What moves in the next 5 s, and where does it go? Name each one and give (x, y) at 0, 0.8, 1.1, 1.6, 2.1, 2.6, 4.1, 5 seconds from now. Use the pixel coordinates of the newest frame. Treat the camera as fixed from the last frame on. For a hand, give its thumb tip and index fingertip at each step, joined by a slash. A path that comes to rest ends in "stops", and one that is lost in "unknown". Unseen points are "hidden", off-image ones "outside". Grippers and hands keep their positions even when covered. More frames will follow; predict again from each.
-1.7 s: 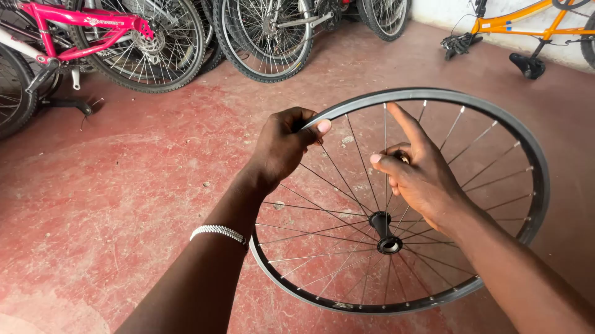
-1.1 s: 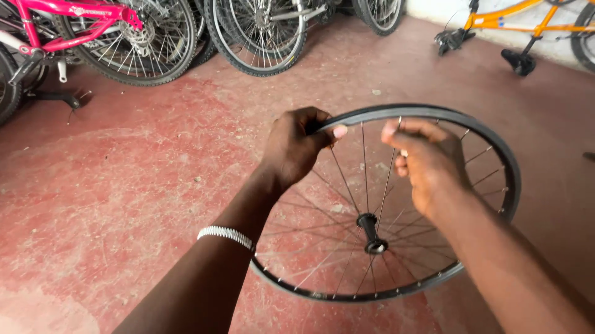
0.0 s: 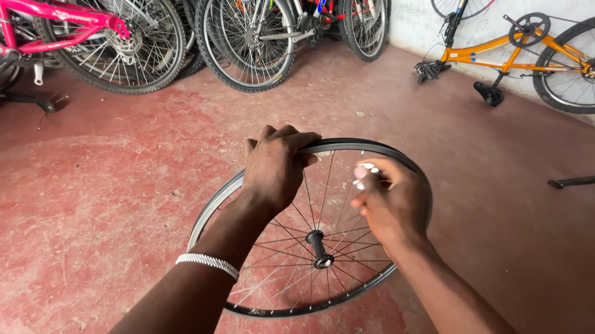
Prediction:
spoked bicycle wheel without tire: (316, 239) (313, 233) (313, 233) (317, 235) (318, 238) (344, 220) (316, 235) (309, 234)
round spoke wrench: (366, 176) (336, 194) (353, 188) (371, 172) (373, 182) (374, 196) (379, 193) (365, 190)
left hand: (316, 159)/(319, 143) (302, 159)/(312, 142) (313, 158)/(323, 141) (314, 165)/(335, 149) (314, 161)/(330, 149) (333, 182)/(329, 149) (337, 163)/(343, 154) (328, 162)/(334, 150)
right hand: (366, 174)/(358, 167) (338, 196)/(330, 189) (360, 177)/(359, 177) (377, 168)/(381, 166) (419, 157)/(394, 176) (358, 149)/(356, 171) (363, 143)/(351, 163) (361, 187)/(361, 179)

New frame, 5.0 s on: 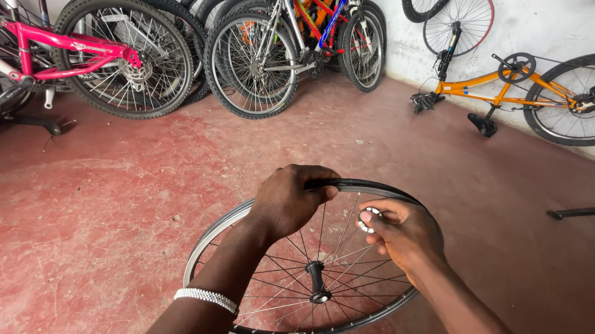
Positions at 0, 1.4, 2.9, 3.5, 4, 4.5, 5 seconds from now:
round spoke wrench: (369, 220) (359, 202) (359, 201) (361, 203) (350, 197) stops
left hand: (333, 194)/(339, 182) (330, 195)/(337, 185) (332, 194)/(339, 182) (342, 204)/(362, 187) (323, 203)/(351, 183) (332, 202)/(356, 185) (327, 194)/(356, 183)
right hand: (365, 217)/(365, 208) (353, 218)/(353, 202) (358, 208)/(350, 199) (364, 203)/(350, 202) (352, 203)/(336, 199) (359, 195)/(347, 209) (356, 201)/(347, 197)

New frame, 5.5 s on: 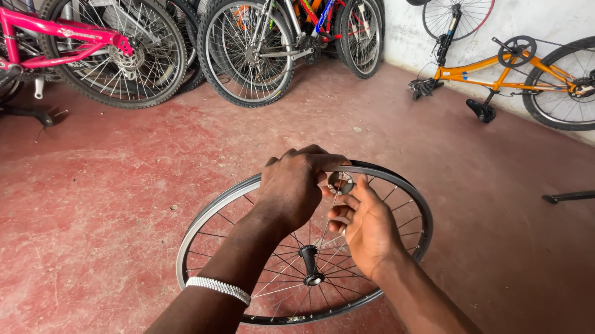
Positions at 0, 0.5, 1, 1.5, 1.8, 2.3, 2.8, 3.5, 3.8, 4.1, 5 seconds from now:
left hand: (318, 178)/(348, 166) (325, 180)/(352, 166) (325, 190)/(344, 168) (325, 187)/(351, 172) (331, 192)/(356, 175) (325, 194)/(348, 171) (319, 189)/(348, 169) (329, 178)/(341, 170) (333, 170)/(326, 186) (336, 181)/(336, 172) (326, 175)/(330, 175)
right hand: (365, 172)/(336, 182) (336, 185)/(325, 179) (344, 185)/(350, 182) (331, 194)/(330, 187) (334, 192)/(331, 188) (346, 189)/(349, 189) (353, 182)/(333, 184) (368, 168)/(366, 163) (367, 172)/(361, 169) (367, 167)/(361, 166) (355, 171)/(350, 168)

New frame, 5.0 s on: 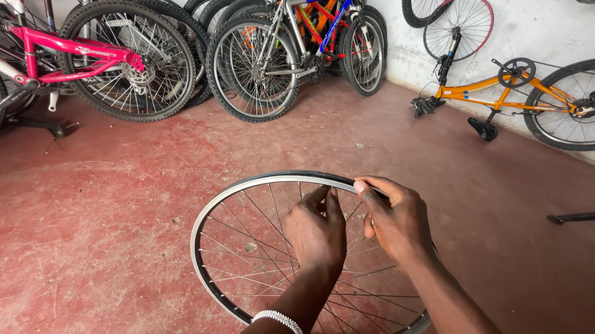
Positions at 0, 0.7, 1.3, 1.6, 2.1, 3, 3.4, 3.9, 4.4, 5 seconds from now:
spoked bicycle wheel without tire: (314, 265) (310, 266) (312, 265) (315, 264) (315, 266) (318, 268) (318, 268) (317, 267) (320, 267) (323, 276)
left hand: (330, 193)/(334, 193) (331, 194)/(330, 193) (335, 193)/(334, 194) (335, 194)/(337, 193) (329, 193)/(326, 193) (335, 195)/(335, 194) (337, 194)/(333, 193) (333, 191)/(347, 197) (333, 194)/(338, 193) (355, 204)/(354, 206)
right hand: (359, 191)/(354, 187) (354, 189)/(344, 183) (359, 187)/(349, 182) (361, 186)/(353, 182) (351, 189)/(346, 183) (360, 190)/(354, 183) (360, 191)/(353, 183) (361, 190)/(354, 182) (361, 190)/(356, 183) (365, 207)/(359, 192)

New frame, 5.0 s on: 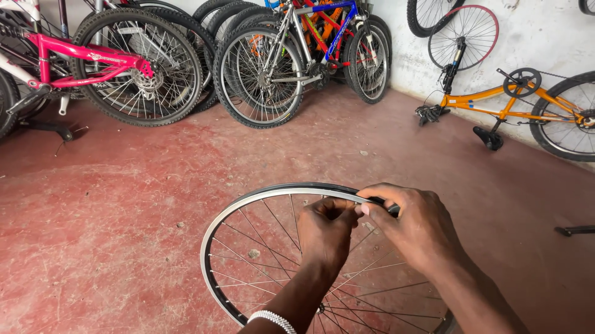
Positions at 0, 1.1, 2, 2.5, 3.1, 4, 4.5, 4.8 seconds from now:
spoked bicycle wheel without tire: (327, 282) (333, 279) (338, 284) (339, 285) (342, 284) (342, 274) (345, 281) (346, 280)
thin metal spoke: hidden hidden hidden (354, 219) (349, 214) (341, 208) (357, 259) (359, 255)
left hand: (359, 211)/(359, 213) (357, 203)/(369, 215) (357, 194)/(368, 208) (357, 191)/(371, 210) (358, 187)/(365, 209) (346, 227)/(338, 240) (315, 288)/(311, 287) (317, 276)/(316, 282)
right hand: (370, 214)/(363, 199) (378, 213)/(368, 204) (390, 216)/(378, 211) (397, 220)/(377, 210) (388, 214)/(380, 210) (394, 201)/(387, 197) (397, 203)/(392, 200) (401, 204)/(392, 196)

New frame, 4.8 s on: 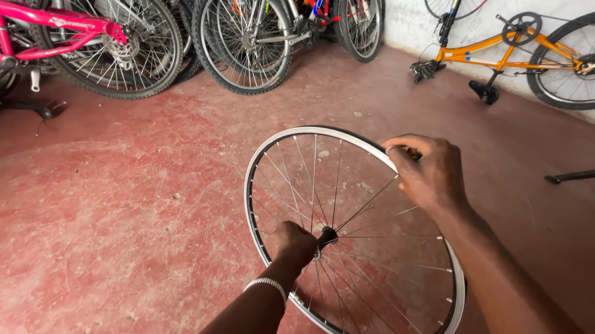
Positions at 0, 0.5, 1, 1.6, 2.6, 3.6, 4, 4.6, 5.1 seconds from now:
spoked bicycle wheel without tire: (340, 236) (345, 242) (359, 243) (363, 237) (367, 233) (357, 225) (350, 224) (320, 224) (321, 224)
round spoke wrench: hidden (426, 164) (451, 170) (462, 159) (451, 150) hidden hidden (384, 206) (376, 204)
thin metal spoke: (353, 215) (344, 232) (298, 267) (318, 255) hidden (250, 236) (250, 236) hidden hidden
left hand: (313, 239)/(312, 245) (314, 258)/(309, 271) (244, 293)/(252, 298) (247, 294)/(245, 305) (298, 257)/(293, 265) (343, 133)/(352, 147) (388, 152)/(367, 137) (341, 154)/(325, 147) (336, 156)/(321, 151)
right hand: (393, 157)/(384, 150) (407, 158)/(401, 157) (438, 166)/(436, 159) (453, 150)/(454, 146) (431, 143)/(432, 136) (395, 127)/(392, 162) (457, 94)/(432, 157) (363, 183)/(373, 198) (373, 205)/(374, 193)

